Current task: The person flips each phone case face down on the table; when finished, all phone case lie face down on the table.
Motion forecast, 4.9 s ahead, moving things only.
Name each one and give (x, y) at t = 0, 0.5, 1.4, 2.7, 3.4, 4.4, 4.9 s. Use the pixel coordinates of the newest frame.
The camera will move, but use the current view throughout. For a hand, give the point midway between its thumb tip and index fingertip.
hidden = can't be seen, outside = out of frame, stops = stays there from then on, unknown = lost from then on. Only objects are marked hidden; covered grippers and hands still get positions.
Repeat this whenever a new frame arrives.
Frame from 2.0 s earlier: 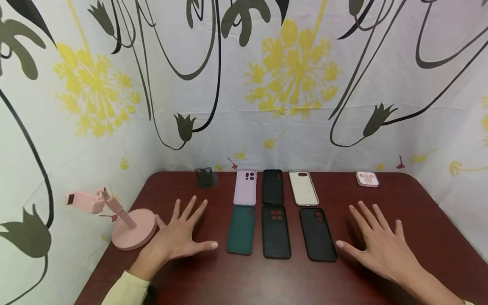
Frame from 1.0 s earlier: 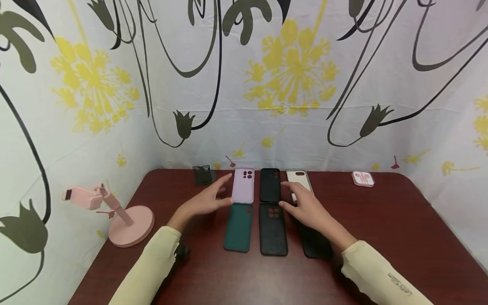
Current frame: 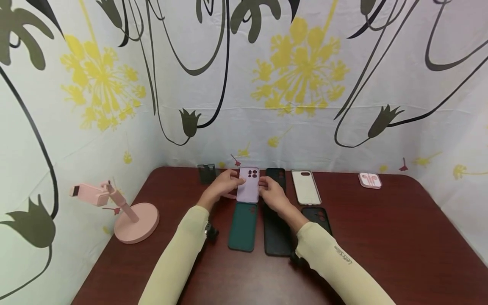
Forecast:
left hand: (246, 176) (243, 181) (248, 179) (259, 179) (256, 181) stops
right hand: (264, 184) (261, 185) (260, 181) (261, 170) (260, 172) (264, 173) (265, 173)

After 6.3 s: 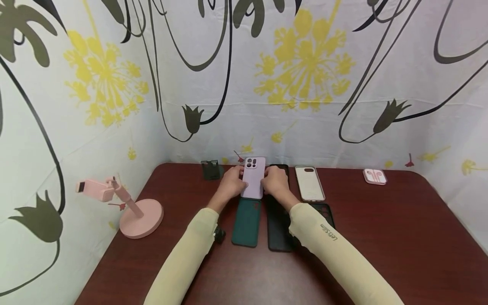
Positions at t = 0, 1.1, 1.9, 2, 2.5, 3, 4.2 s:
left hand: (250, 175) (249, 179) (266, 170) (271, 171) (279, 173) (278, 166) (280, 160)
right hand: (269, 183) (264, 186) (284, 174) stops

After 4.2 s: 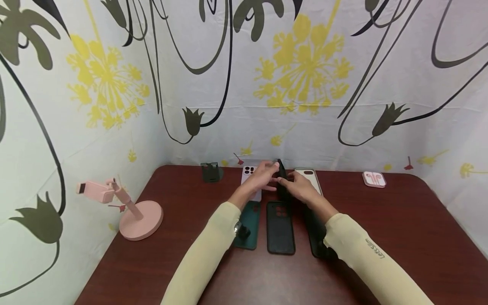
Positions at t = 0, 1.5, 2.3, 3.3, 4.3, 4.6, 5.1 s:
left hand: (279, 163) (282, 175) (279, 175) (277, 178) (275, 180) (275, 180) (278, 177)
right hand: (287, 177) (290, 175) (292, 174) (291, 183) (289, 184) (289, 184) (297, 181)

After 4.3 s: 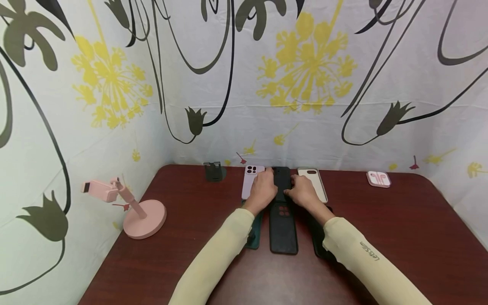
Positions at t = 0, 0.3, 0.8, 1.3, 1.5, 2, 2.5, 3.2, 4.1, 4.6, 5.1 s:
left hand: (278, 179) (278, 180) (281, 177) (300, 179) (305, 179) (304, 178) (304, 175) (311, 174) (315, 168) (318, 166) (314, 171)
right hand: (292, 183) (292, 183) (300, 180) (323, 180) (327, 181) (327, 182) (326, 184) (325, 182) (321, 181) (323, 178) (324, 177)

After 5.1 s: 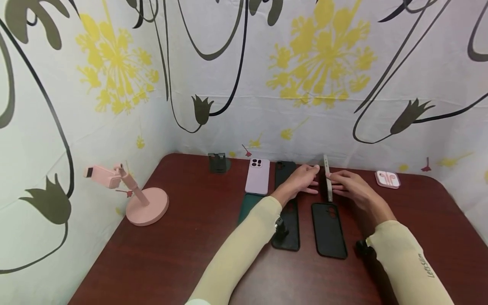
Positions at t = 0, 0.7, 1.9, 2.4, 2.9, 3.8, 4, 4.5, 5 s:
left hand: (323, 168) (325, 173) (328, 177) (323, 177) (318, 176) (317, 176) (315, 177) (316, 183) (315, 179)

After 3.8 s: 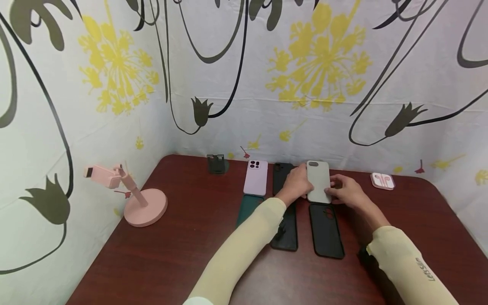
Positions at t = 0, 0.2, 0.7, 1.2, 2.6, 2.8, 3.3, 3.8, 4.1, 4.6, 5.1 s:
black phone case: (326, 230) (326, 230) (326, 230) (326, 230) (326, 230) (326, 230) (326, 230) (326, 230) (327, 231) (331, 232) (336, 231)
left hand: (314, 177) (312, 178) (313, 184) (312, 180) (324, 199) (324, 209) (324, 223) (325, 223) (325, 224) (331, 227) (340, 229)
right hand: (330, 184) (329, 184) (330, 184) (329, 185) (340, 212) (341, 218) (340, 221) (340, 222) (342, 220) (350, 217) (350, 214)

